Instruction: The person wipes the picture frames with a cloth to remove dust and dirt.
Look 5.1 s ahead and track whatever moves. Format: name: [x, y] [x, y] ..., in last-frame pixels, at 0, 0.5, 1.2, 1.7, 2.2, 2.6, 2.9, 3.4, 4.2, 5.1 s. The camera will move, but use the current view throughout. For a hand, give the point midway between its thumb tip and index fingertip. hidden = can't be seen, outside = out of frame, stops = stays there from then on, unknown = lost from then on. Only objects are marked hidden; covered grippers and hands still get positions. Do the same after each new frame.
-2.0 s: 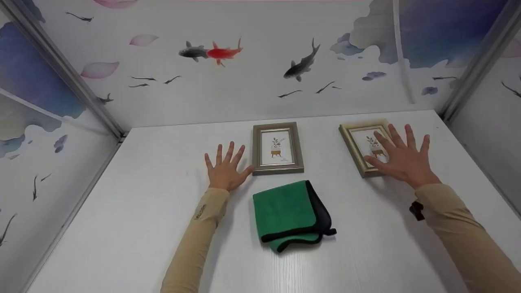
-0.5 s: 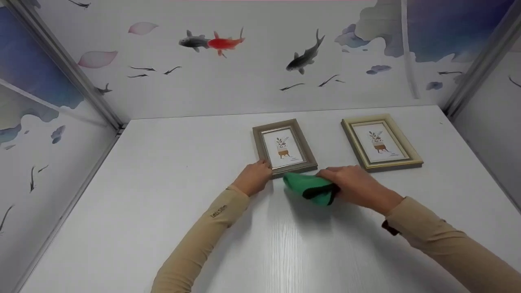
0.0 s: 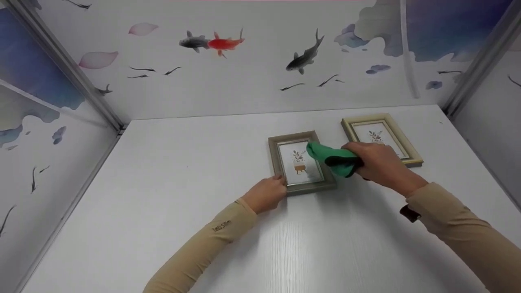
green cloth with black trim: [335, 160] [329, 148] [322, 158] [303, 159] [288, 161] [313, 157] [319, 157] [290, 159] [330, 165] [293, 169]
gray-brown picture frame: [300, 164] [319, 190] [322, 197] stops
left hand: [285, 190] [295, 217] [303, 224] stops
right hand: [350, 161] [345, 148] [331, 163] [307, 164] [296, 165] [320, 162] [327, 162] [299, 165] [335, 174] [304, 175]

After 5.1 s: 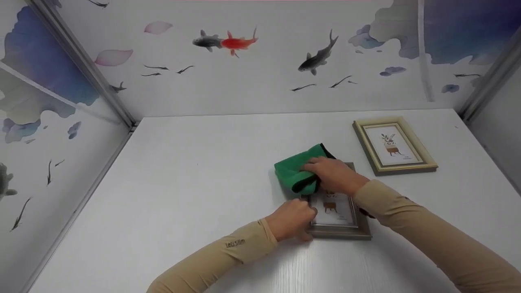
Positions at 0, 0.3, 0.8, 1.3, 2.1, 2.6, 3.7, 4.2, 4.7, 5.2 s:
green cloth with black trim: [303, 170] [323, 167] [339, 162] [350, 186] [358, 194] [347, 158] [352, 229] [346, 217] [336, 174] [337, 181]
left hand: [312, 228] [312, 229] [305, 228] stops
right hand: [314, 177] [332, 174] [347, 165] [356, 195] [357, 199] [348, 162] [363, 240] [357, 225] [347, 180] [349, 188]

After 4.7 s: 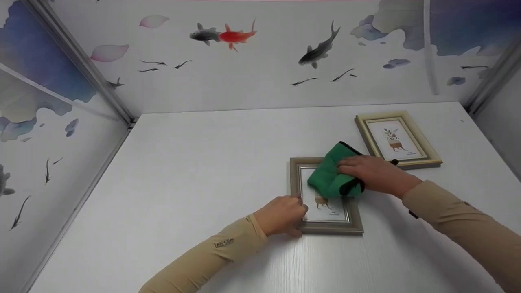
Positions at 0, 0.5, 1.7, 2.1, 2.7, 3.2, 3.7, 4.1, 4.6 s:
green cloth with black trim: [337, 171] [338, 177] [339, 174] [337, 166] [298, 169] [306, 174] [331, 171] [307, 175] [311, 183]
right hand: [348, 177] [351, 185] [352, 183] [338, 181] [307, 182] [318, 186] [328, 187] [318, 188] [324, 194]

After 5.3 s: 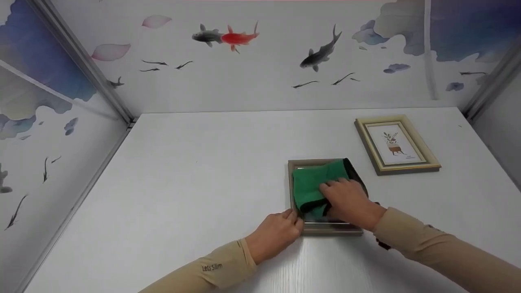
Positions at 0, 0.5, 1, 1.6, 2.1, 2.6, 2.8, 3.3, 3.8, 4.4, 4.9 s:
green cloth with black trim: [323, 186] [305, 196] [338, 198] [311, 208] [311, 208] [344, 202] [330, 198] [303, 207] [349, 205] [318, 218] [349, 217]
left hand: [299, 221] [297, 228] [300, 223] [286, 169] [299, 162] stops
right hand: [329, 203] [318, 206] [348, 210] [320, 218] [320, 217] [347, 213] [335, 212] [313, 219] [350, 221] [326, 229] [359, 229]

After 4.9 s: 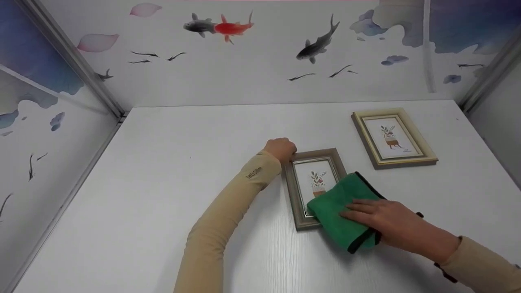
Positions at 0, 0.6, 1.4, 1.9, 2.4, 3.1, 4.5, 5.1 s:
green cloth with black trim: [347, 212] [310, 222] [359, 235] [345, 236] [304, 246] [308, 206] [311, 207] [295, 176]
right hand: [357, 224] [318, 235] [368, 242] [353, 244] [310, 253] [312, 211] [317, 215] [292, 183]

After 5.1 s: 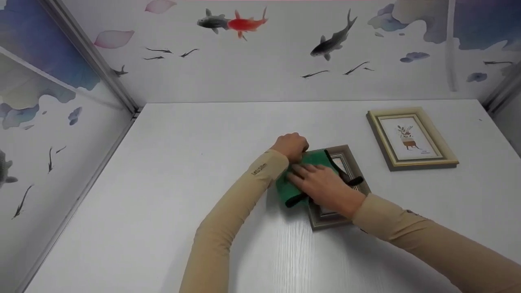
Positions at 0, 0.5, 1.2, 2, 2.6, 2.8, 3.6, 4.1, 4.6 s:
green cloth with black trim: [307, 176] [317, 201] [317, 195] [318, 207] [319, 197] [314, 171] [310, 169] [306, 158] [311, 176]
left hand: [306, 155] [308, 155] [310, 154] [308, 154] [299, 169] [302, 200] [329, 224] stops
right hand: [303, 182] [311, 217] [314, 212] [314, 225] [323, 206] [319, 184] [313, 177] [306, 165] [313, 185]

